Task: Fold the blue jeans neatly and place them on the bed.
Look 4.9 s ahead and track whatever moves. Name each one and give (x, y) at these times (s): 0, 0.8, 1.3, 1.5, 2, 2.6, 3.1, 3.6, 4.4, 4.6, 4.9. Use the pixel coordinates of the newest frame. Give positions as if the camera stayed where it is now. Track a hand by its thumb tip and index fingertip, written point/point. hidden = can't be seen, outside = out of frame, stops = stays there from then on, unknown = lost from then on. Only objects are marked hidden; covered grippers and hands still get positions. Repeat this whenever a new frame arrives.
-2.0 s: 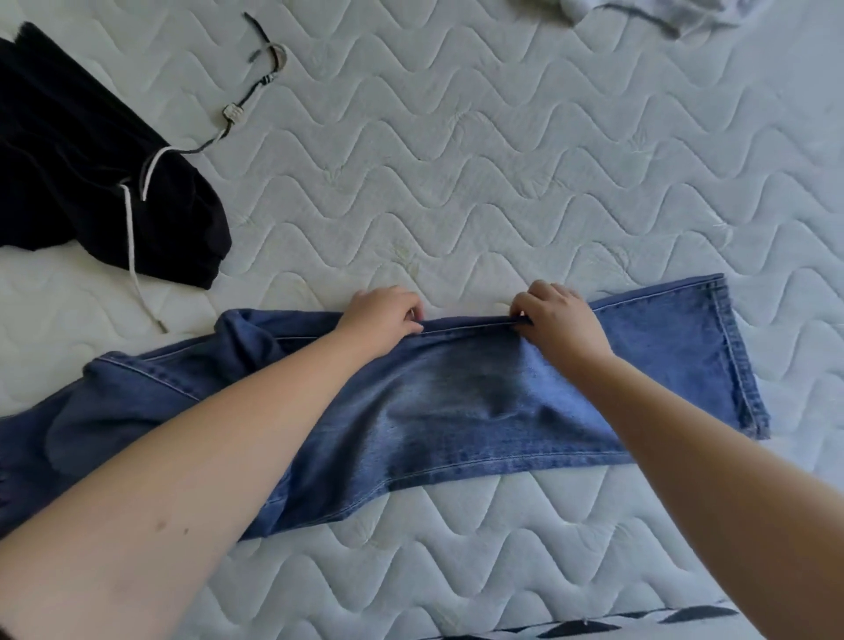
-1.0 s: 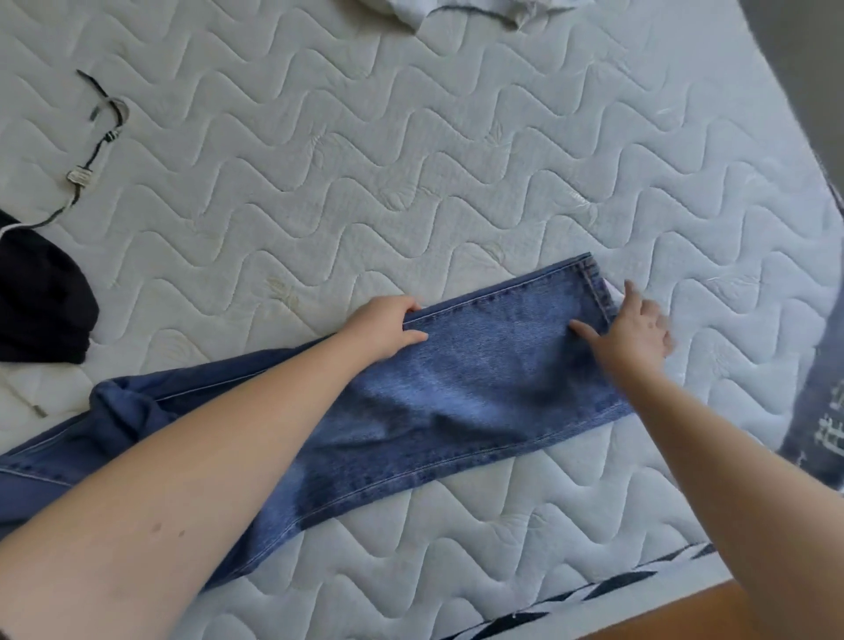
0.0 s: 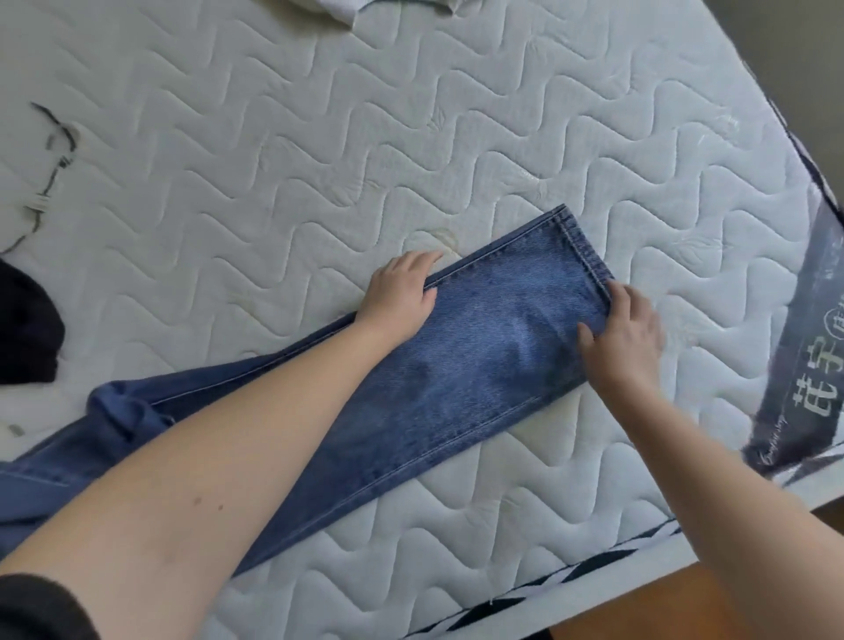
blue jeans: (350, 429) (179, 442) (177, 480) (169, 483) (81, 602) outside (304, 582) (466, 385) (462, 373) (454, 376) (474, 380)
left hand: (431, 287)/(436, 252) (43, 490)/(52, 458) outside outside outside/(6, 511) unknown
right hand: (581, 325)/(613, 285) (175, 507)/(173, 457) (92, 494)/(93, 441) (41, 525)/(89, 483) (61, 612)/outside outside outside (704, 351)/(706, 344) (621, 333)/(643, 336) (613, 331)/(638, 338) (650, 366)/(671, 360)

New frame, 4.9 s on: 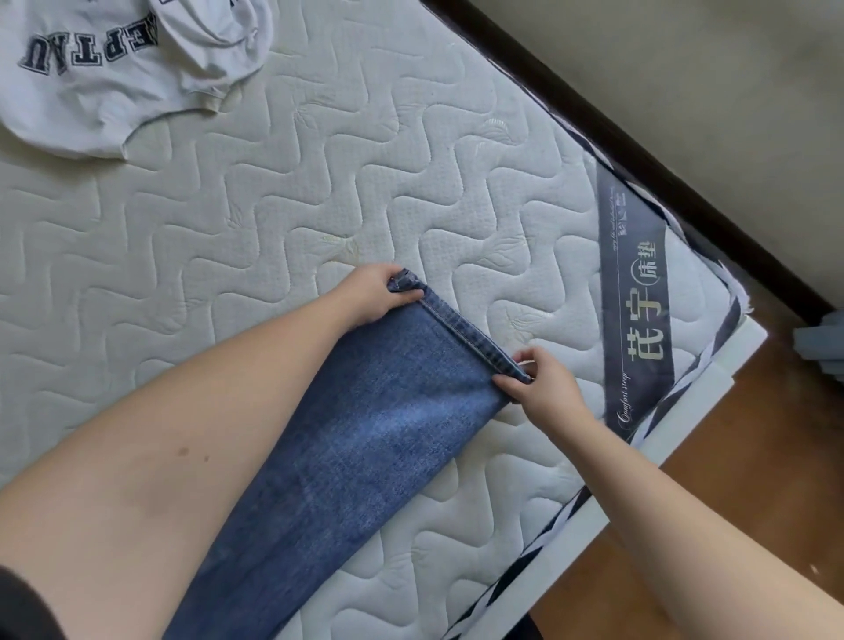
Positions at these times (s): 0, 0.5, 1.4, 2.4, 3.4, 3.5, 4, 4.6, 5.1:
blue jeans: (343, 455) (380, 457) (228, 577) (192, 603) (189, 612) (187, 617) (186, 634) (220, 578) (220, 595)
left hand: (422, 292)/(411, 294) (435, 287)/(422, 275) (126, 553)/(96, 525) (70, 580)/(62, 560) (70, 594)/(62, 579) (63, 599)/(51, 595) outside/(81, 622) outside/(115, 631) outside
right hand: (494, 378)/(509, 367) (552, 376)/(570, 355) (231, 572)/(225, 515) (153, 514)/(168, 505) (133, 541)/(136, 512) (134, 543)/(133, 523) (189, 583)/(144, 572) (143, 612)/(123, 572) (217, 539)/(212, 484)

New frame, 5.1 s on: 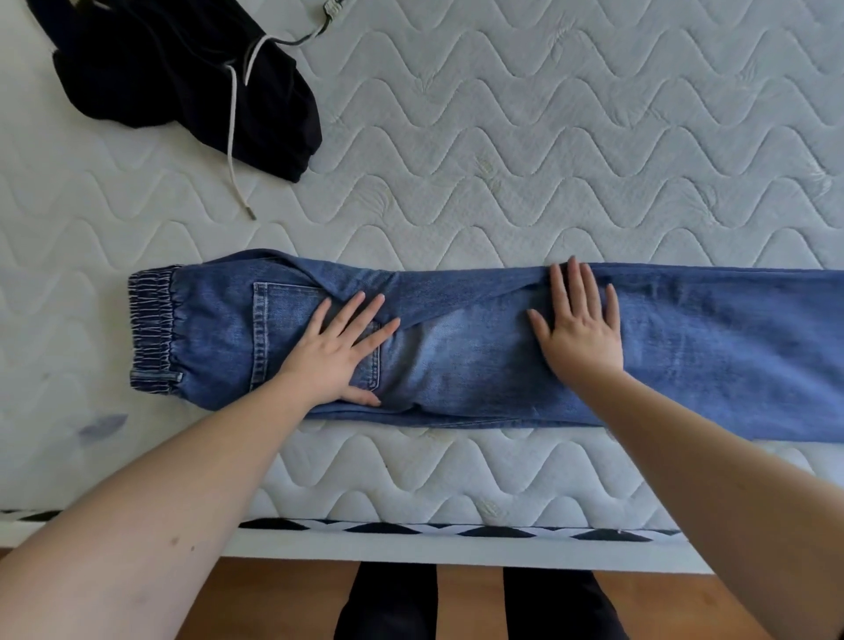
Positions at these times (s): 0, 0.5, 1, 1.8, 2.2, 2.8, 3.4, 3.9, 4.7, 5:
blue jeans: (508, 350) (527, 345) (536, 350) (587, 351) (608, 348) (518, 363) (408, 332) (411, 337) stops
left hand: (385, 400)/(392, 313) (409, 351)/(394, 319) (473, 326)/(460, 273) (520, 304)/(499, 267) (574, 300)/(571, 262) (536, 223)/(572, 237) (377, 277)/(426, 296) (420, 293)/(417, 311) (395, 311)/(382, 315) (417, 281)/(394, 264)
right hand: (534, 310)/(561, 267) (487, 300)/(500, 264) (671, 317)/(688, 283) outside outside (626, 287)/(614, 245) (429, 331)/(443, 280) (436, 346)/(434, 294) (467, 340)/(461, 296) (461, 341)/(462, 296)

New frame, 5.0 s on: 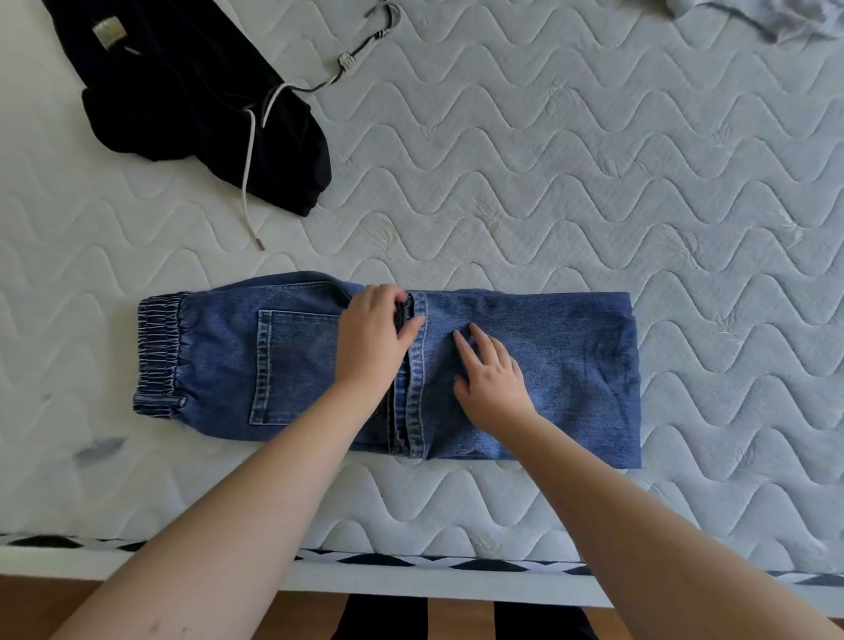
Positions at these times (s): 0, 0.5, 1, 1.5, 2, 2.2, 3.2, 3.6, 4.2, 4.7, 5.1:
blue jeans: (409, 372) (401, 368) (406, 370) (404, 362) (400, 369) (399, 374) (385, 370) (397, 375) (526, 375) (524, 367) (521, 374)
left hand: (419, 314)/(397, 298) (410, 307)/(422, 266) (436, 357)/(428, 294) (475, 422)/(480, 366) (434, 452)/(436, 392) (370, 402)/(372, 358) (174, 348)/(181, 339) (220, 358)/(256, 333) (571, 358)/(567, 354) (631, 370)/(609, 370) (487, 303)/(494, 273)
right hand: (459, 372)/(460, 329) (508, 325)/(521, 286) (573, 331)/(604, 293) (550, 381)/(574, 337) (511, 416)/(536, 373) (444, 390)/(452, 352) (415, 330)/(416, 303) (429, 311)/(413, 305) (547, 327)/(508, 330) (658, 332)/(614, 331) (594, 361)/(627, 323)

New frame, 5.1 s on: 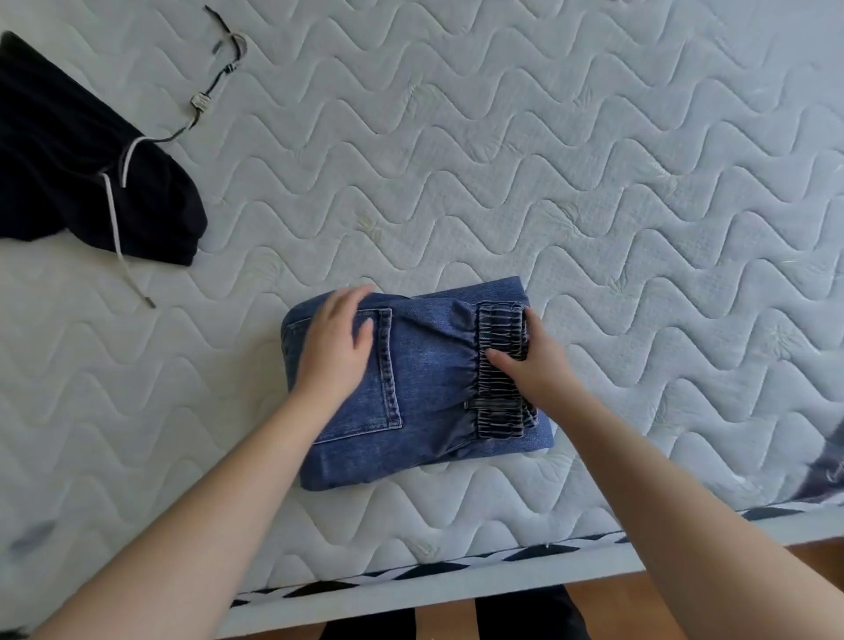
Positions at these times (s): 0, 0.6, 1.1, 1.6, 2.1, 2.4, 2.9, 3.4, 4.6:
left hand: (365, 320)/(368, 288) (385, 345)/(382, 296) (377, 323)/(378, 318) (385, 339)/(365, 345) (384, 318)/(379, 307) (413, 365)/(413, 325) (338, 379)/(334, 340) (335, 391)/(336, 387) unknown
right hand: (487, 352)/(517, 306) (492, 362)/(518, 327) (505, 361)/(509, 332) (502, 359)/(506, 332) (504, 347)/(540, 301) (463, 367)/(480, 323) (482, 358)/(505, 315) (484, 361)/(504, 348) unknown

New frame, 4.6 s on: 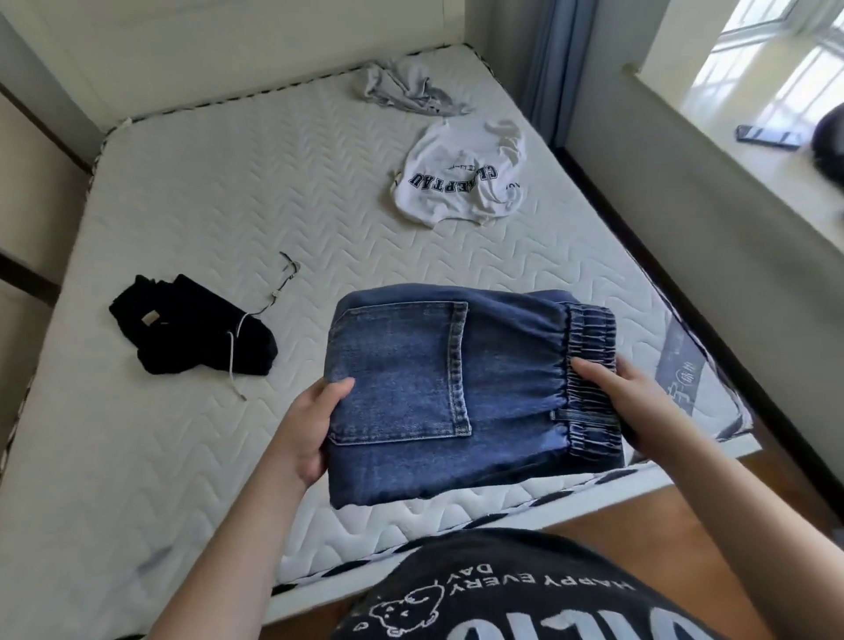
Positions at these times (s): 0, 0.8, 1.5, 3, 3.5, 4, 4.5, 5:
blue jeans: (468, 389) (670, 579) outside outside outside (840, 178) (725, 157) (606, 215)
left hand: (354, 380)/(363, 376) (523, 490)/(516, 471) outside outside outside (766, 186)/(763, 176) (675, 174)/(665, 165) (567, 229)/(556, 222)
right hand: (574, 363)/(568, 351) outside outside outside outside outside (769, 131)/(762, 128) (644, 199)/(642, 197)

